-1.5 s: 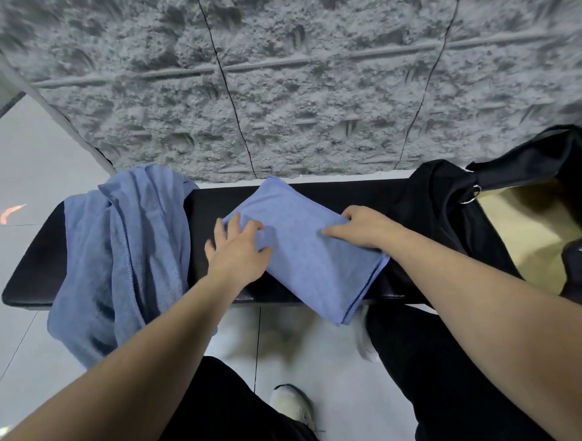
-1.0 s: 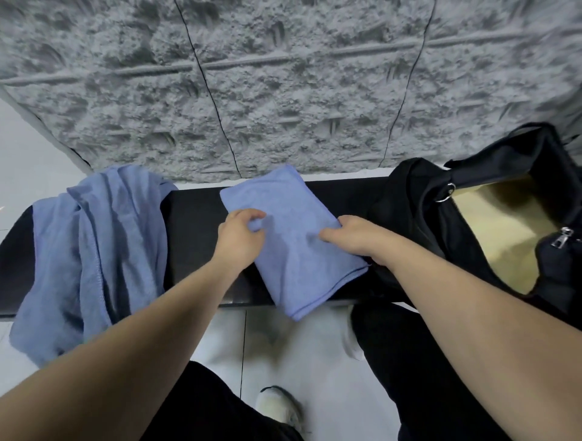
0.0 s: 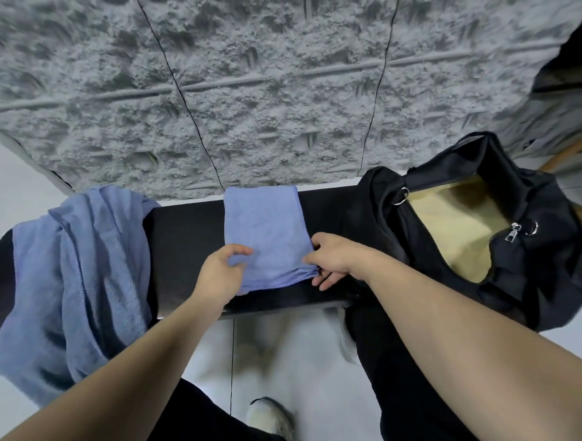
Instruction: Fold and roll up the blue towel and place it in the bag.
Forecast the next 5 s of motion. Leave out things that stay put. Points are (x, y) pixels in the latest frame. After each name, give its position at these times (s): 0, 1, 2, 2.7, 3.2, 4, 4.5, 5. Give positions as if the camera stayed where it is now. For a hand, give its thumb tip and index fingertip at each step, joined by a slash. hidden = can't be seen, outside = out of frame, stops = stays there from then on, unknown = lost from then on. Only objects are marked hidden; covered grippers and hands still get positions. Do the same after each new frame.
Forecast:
left hand: (237, 263)/(251, 253) (280, 315)/(271, 304) (249, 298)/(264, 293) (233, 300)/(251, 298) (245, 301)/(254, 293) (254, 290)/(264, 284) (249, 288)/(258, 287) (249, 305)/(258, 288)
right hand: (308, 260)/(306, 256) (285, 304)/(284, 289) (302, 292)/(293, 290) (314, 289)/(296, 288) (317, 304)/(303, 298) (310, 277)/(298, 279) (331, 309)/(316, 300) (315, 286)/(297, 273)

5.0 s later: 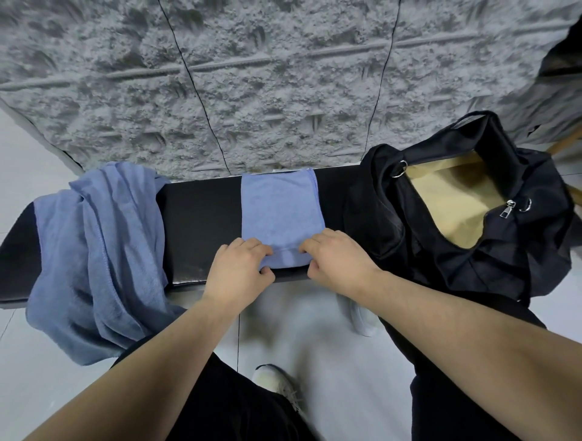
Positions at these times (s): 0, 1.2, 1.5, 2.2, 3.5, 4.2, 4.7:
blue towel: (282, 217) (281, 218) (283, 219) (286, 226) (285, 234) (286, 229) (286, 229)
left hand: (257, 272)/(265, 257) (253, 270)/(263, 252) (255, 269)/(264, 250) (261, 250)/(271, 241) (267, 265)/(271, 258) (264, 251)/(272, 234) (260, 268)/(267, 251)
right hand: (318, 255)/(302, 244) (320, 267)/(309, 254) (327, 267)/(312, 256) (317, 245)/(309, 239) (319, 260)/(310, 247) (318, 247)/(303, 228) (326, 260)/(312, 248)

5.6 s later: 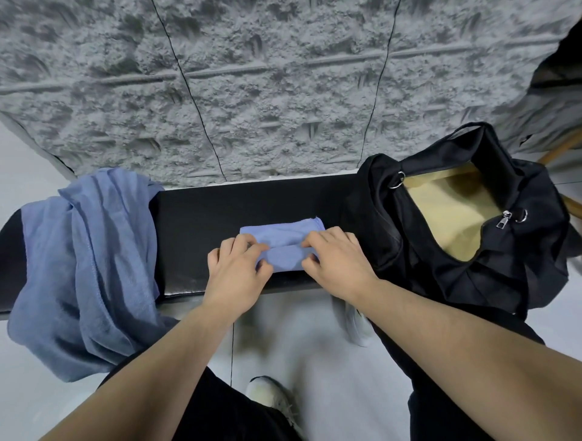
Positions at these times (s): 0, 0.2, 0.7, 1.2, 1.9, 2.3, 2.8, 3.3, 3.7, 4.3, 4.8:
blue towel: (283, 246) (284, 244) (282, 243) (283, 261) (284, 256) (282, 256) (279, 255) (272, 248) (273, 235) (326, 230) (408, 210)
left hand: (260, 260)/(267, 248) (256, 259)/(266, 248) (252, 275)/(261, 252) (265, 266)/(266, 250) (257, 258)/(263, 253) (250, 278)/(262, 249) (257, 260)/(262, 240) (249, 241)/(247, 221) (263, 206)/(230, 199) (310, 181)/(297, 185) (396, 150)/(379, 153)
right hand: (311, 254)/(307, 248) (313, 250)/(304, 241) (327, 268)/(307, 251) (309, 267)/(303, 257) (313, 257)/(303, 254) (316, 267)/(300, 249) (299, 270)/(301, 235) (293, 260)/(285, 226) (285, 255)/(283, 213) (328, 192)/(329, 184) (416, 157)/(404, 141)

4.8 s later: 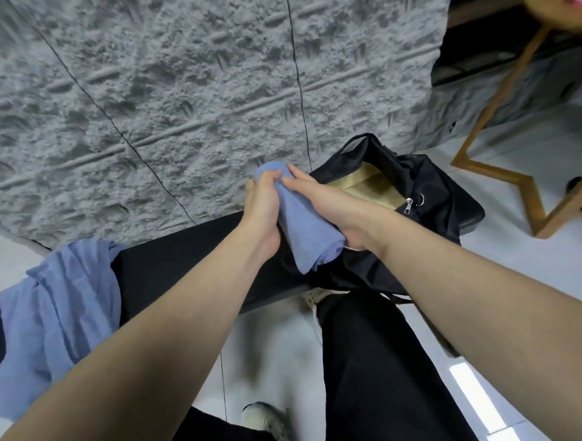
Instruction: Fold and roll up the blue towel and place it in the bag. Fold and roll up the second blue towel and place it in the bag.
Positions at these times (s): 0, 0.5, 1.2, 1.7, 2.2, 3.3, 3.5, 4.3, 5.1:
blue towel: (302, 220) (362, 214) (336, 220) (302, 231) (295, 223) (291, 219) (291, 219) hidden hidden
black bag with tan lining: (387, 209) (387, 209) (363, 226) (351, 216) stops
left hand: (277, 177)/(274, 179) (321, 164)/(315, 163) (297, 218)/(291, 179) (287, 224)/(287, 184) (274, 209)/(267, 213) (277, 205)/(281, 214) (279, 204)/(282, 215) (216, 254)/(220, 253) (88, 341)/(69, 326)
right hand: (282, 181)/(282, 168) (350, 174)/(337, 188) (317, 204)/(319, 213) (282, 198)/(292, 193) (290, 223)/(288, 227) (295, 230)/(298, 238) (293, 230)/(295, 233) (266, 207)/(273, 223) (149, 305)/(150, 316)

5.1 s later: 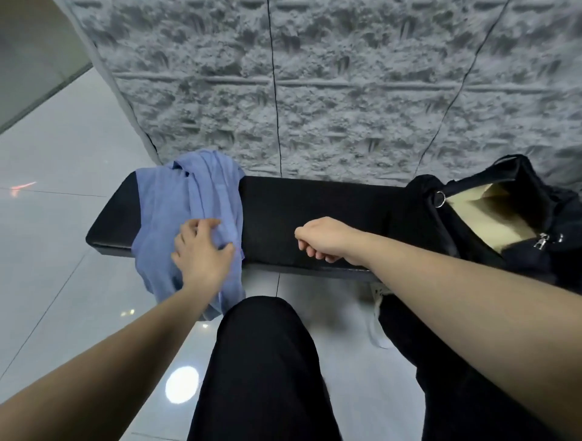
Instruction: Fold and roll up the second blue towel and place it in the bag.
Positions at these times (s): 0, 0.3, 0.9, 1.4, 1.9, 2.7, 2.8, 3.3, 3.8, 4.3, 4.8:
blue towel: (215, 209) (213, 221) (246, 209) (305, 230) (313, 228) (332, 241) (334, 239) (340, 235) (321, 234) stops
left hand: (230, 244)/(217, 224) (213, 236)/(205, 226) (276, 213)/(279, 200) (351, 252)/(347, 230) (307, 236)/(312, 237) (328, 182)/(319, 171) (320, 193)/(312, 187) (310, 224)/(309, 222) (291, 193)/(288, 182) (284, 213)/(275, 203) (286, 217)/(284, 222)
right hand: (302, 237)/(301, 247) (290, 242)/(287, 254) (304, 215)/(299, 224) (334, 221)/(327, 235) (351, 200)/(341, 211) (371, 204)/(365, 207) (374, 210)/(368, 207) (386, 202)/(375, 204) (359, 227)/(357, 226) (360, 221)/(364, 224) (381, 226)/(371, 228)

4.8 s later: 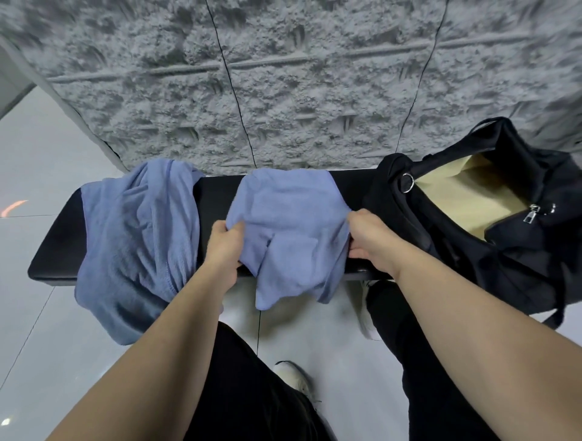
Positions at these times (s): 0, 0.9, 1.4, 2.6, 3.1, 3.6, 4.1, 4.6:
blue towel: (291, 232) (290, 233) (292, 228) (310, 246) (319, 272) (315, 274) (319, 264) (325, 274)
left hand: (242, 222)/(240, 228) (236, 218)/(232, 209) (250, 214)/(247, 194) (226, 258)/(229, 226) (266, 299)/(261, 307) (229, 316)/(232, 301) (221, 313)/(225, 297) (218, 298)/(233, 286)
right hand: (349, 219)/(340, 221) (334, 224)/(324, 224) (325, 206)/(316, 208) (393, 242)/(379, 237) (395, 268)/(379, 263) (370, 370)/(368, 325) (415, 317)/(409, 316) (379, 338)/(423, 315)

